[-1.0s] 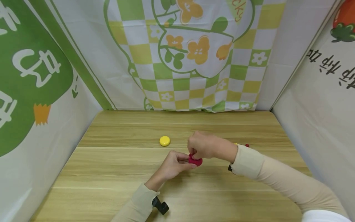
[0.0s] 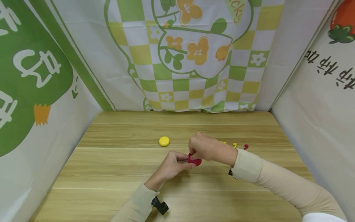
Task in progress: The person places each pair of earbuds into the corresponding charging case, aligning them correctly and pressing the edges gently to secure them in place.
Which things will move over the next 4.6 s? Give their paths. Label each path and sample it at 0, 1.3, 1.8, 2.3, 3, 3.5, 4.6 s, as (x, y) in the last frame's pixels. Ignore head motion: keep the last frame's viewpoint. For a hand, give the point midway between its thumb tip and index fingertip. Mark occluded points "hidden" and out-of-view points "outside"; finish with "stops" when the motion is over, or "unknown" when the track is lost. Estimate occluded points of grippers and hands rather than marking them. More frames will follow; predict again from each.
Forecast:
magenta earbud: (246, 147) (246, 147) (246, 147) (246, 147) (247, 148) (244, 142) (221, 131)
right hand: (188, 157) (230, 138) (241, 142) (240, 144) (241, 145) (237, 139) (216, 131)

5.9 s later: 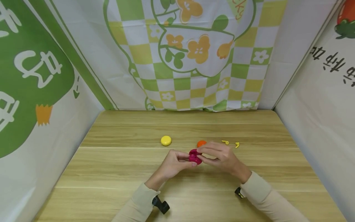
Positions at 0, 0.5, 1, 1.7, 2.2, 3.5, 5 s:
magenta charging case: (195, 157) (195, 157) (195, 157) (196, 158) (197, 157) (199, 156) (204, 157)
right hand: (192, 154) (193, 154) (195, 155) (196, 156) (194, 150) (197, 154) (203, 156)

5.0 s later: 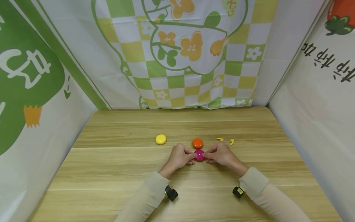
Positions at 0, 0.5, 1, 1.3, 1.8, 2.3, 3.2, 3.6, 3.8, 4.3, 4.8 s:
yellow charging case: (161, 139) (161, 139) (161, 139) (161, 139) (160, 140) (164, 138) (184, 137) (194, 148) (196, 150) (198, 149) (201, 147)
left hand: (192, 155) (184, 153) (155, 146) (149, 141) (153, 139) (159, 138) (180, 138) (189, 147) (190, 149) (193, 149) (194, 148)
right hand: (198, 154) (192, 149) (166, 141) (163, 137) (159, 137) (161, 134) (182, 134) (189, 143) (192, 145) (194, 144) (197, 140)

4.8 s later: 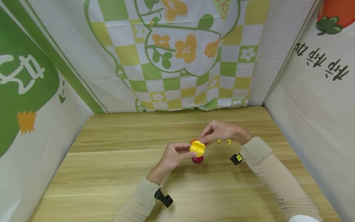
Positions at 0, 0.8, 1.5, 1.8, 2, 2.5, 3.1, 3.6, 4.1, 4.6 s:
yellow earbud: (219, 141) (219, 141) (219, 141) (216, 141) (215, 140) (214, 131) (208, 122) (202, 129) (197, 137) (195, 144)
right hand: (193, 141) (215, 132) (213, 140) (213, 140) (214, 140) (211, 130) (204, 123) (199, 129) (193, 136) (192, 143)

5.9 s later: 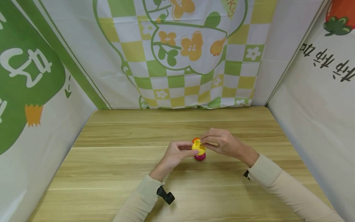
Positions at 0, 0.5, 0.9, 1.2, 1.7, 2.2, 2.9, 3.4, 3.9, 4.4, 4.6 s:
yellow earbud: (231, 142) (231, 142) (231, 142) (231, 142) (231, 142) (231, 143) (232, 143) (233, 141) (230, 131) (226, 126) (224, 126)
right hand: (197, 144) (196, 146) (206, 133) (217, 131) (225, 136) (226, 139) (227, 139) (226, 137) (224, 130) (219, 126) (217, 126)

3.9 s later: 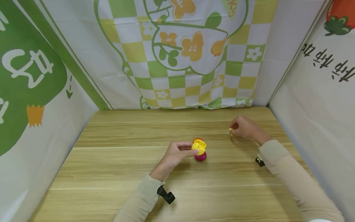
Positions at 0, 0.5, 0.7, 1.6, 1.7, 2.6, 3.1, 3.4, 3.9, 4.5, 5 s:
yellow earbud: (231, 131) (227, 126) (225, 126) (214, 130) (213, 131) (204, 140) (201, 142) (201, 143) (200, 144) (201, 144) hidden
right hand: (225, 130) (220, 127) (218, 127) (209, 130) (208, 132) (200, 140) (197, 142) (196, 143) (195, 145) (196, 145) (198, 142)

